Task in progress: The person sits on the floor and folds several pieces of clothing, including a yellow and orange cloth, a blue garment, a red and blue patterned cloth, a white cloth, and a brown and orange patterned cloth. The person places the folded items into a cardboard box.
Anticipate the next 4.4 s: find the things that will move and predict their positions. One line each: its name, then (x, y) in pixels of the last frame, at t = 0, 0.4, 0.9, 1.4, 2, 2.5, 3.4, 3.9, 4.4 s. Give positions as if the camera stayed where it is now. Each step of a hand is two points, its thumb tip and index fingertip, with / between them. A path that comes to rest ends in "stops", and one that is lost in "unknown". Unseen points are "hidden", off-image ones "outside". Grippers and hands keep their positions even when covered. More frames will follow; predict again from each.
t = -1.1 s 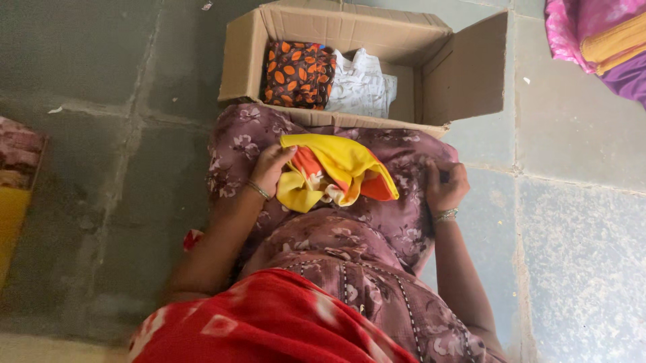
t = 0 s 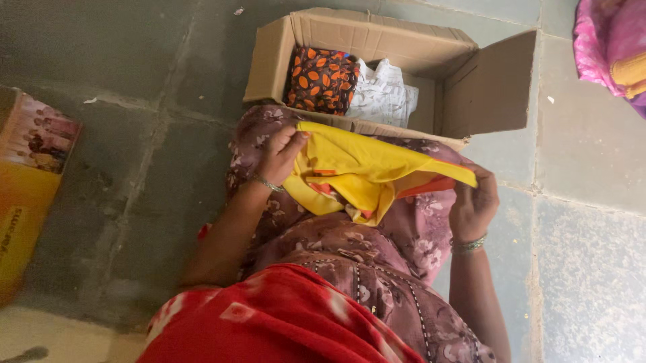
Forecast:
yellow and orange printed T-shirt: (365, 169) (362, 170) (351, 179) (350, 182) (345, 179) (349, 183) (373, 183) (424, 183) (393, 186)
left hand: (305, 134)/(312, 134) (296, 128)/(309, 131) (318, 159)/(326, 151) (318, 155)/(326, 158) (318, 150)/(333, 154) (327, 156)/(339, 158) (333, 171)/(341, 164) (322, 140)/(323, 132) (347, 140)/(334, 139)
right hand: (464, 176)/(464, 169) (460, 172)/(465, 156) (403, 178)/(406, 168) (404, 177)/(407, 171) (345, 217)/(339, 194) (379, 179)/(401, 155) (516, 179)/(534, 188) outside (496, 190)/(504, 187)

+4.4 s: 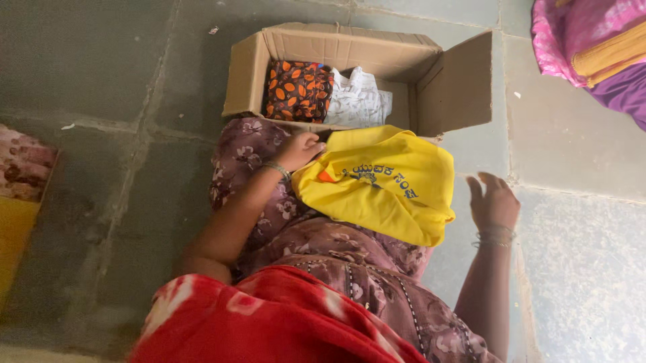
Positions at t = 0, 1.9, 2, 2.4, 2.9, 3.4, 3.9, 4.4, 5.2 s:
yellow and orange printed T-shirt: (376, 186) (365, 149) (366, 139) (333, 126) (333, 129) (316, 134) (313, 141) (322, 171) (327, 180)
right hand: (472, 180)/(480, 176) (555, 84)/(547, 63) (495, 71)/(487, 47) (382, 205)/(387, 183) (357, 210)/(352, 192) (422, 194)/(422, 190) (347, 176)/(355, 170) (426, 226)/(423, 223) (412, 168)/(428, 180)

